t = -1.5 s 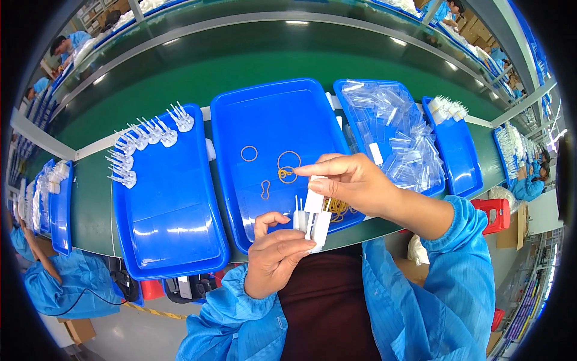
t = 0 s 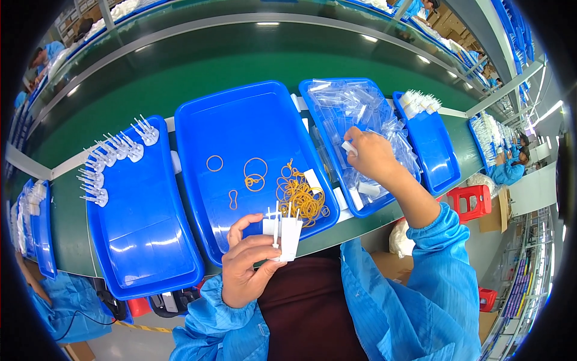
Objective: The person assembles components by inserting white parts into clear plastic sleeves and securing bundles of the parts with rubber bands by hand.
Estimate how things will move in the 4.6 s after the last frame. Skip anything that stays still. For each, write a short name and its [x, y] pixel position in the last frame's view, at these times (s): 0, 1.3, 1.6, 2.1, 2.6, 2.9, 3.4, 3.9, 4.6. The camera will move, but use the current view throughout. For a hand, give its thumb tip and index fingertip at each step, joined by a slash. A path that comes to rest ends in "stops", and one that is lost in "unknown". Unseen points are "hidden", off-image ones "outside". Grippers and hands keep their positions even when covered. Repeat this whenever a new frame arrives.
bunch of white pronged parts: [283, 235] [301, 248] [299, 250] [301, 254] [298, 256] [295, 258] [290, 266] [284, 244] [292, 229]
clear plastic sleeve: [350, 148] [311, 208] [306, 219] [310, 233] [303, 244] [297, 259] hidden hidden hidden
left hand: [286, 261]/[279, 254] [301, 279]/[300, 267] [298, 280]/[298, 268] [300, 281]/[302, 273] [299, 282]/[301, 271] [295, 276]/[277, 267] [280, 273]/[287, 216] [290, 258]/[271, 212] [294, 243]/[289, 224]
right hand: [352, 152]/[351, 138] [307, 193]/[292, 190] [306, 212]/[290, 200] [309, 230]/[299, 219] [302, 240]/[291, 228] [295, 253]/[284, 245] [288, 284]/[272, 267] [293, 267]/[283, 241] [300, 230]/[298, 221]

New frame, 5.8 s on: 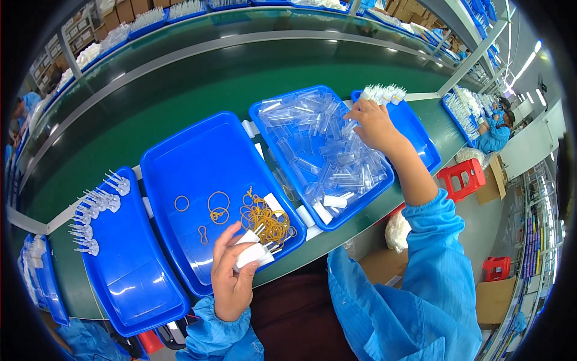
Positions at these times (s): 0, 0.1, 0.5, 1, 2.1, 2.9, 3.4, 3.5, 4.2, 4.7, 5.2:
bunch of white pronged parts: [253, 251] [250, 251] [239, 251] [231, 251] [234, 252] [234, 255] [230, 255] stops
clear plastic sleeve: hidden [349, 130] [324, 144] [289, 223] [257, 230] [254, 234] [251, 234] [251, 237] [256, 224] [246, 237] [245, 238]
left hand: [258, 260]/[253, 245] [254, 258]/[250, 246] [244, 259]/[239, 248] [242, 260]/[233, 243] [246, 260]/[237, 249] [245, 261]/[235, 251] [239, 262]/[229, 252] stops
right hand: [358, 131]/[349, 121] [354, 135]/[347, 126] [325, 158]/[323, 144] [276, 230]/[268, 207] [258, 228]/[247, 209] [251, 233]/[247, 220] [253, 238]/[241, 218] [254, 239]/[244, 220] [263, 224]/[252, 203] [253, 239]/[244, 215] [251, 237]/[241, 219]

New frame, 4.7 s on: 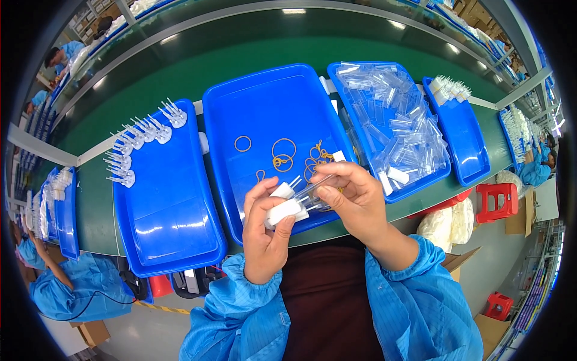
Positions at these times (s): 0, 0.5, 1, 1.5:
left hand: [296, 214]/[288, 203] [295, 212]/[289, 202] [285, 202]/[285, 200] [298, 209]/[289, 203]
right hand: [321, 191]/[317, 164] [319, 188]/[312, 168] [315, 199]/[315, 181] [319, 195]/[314, 177]

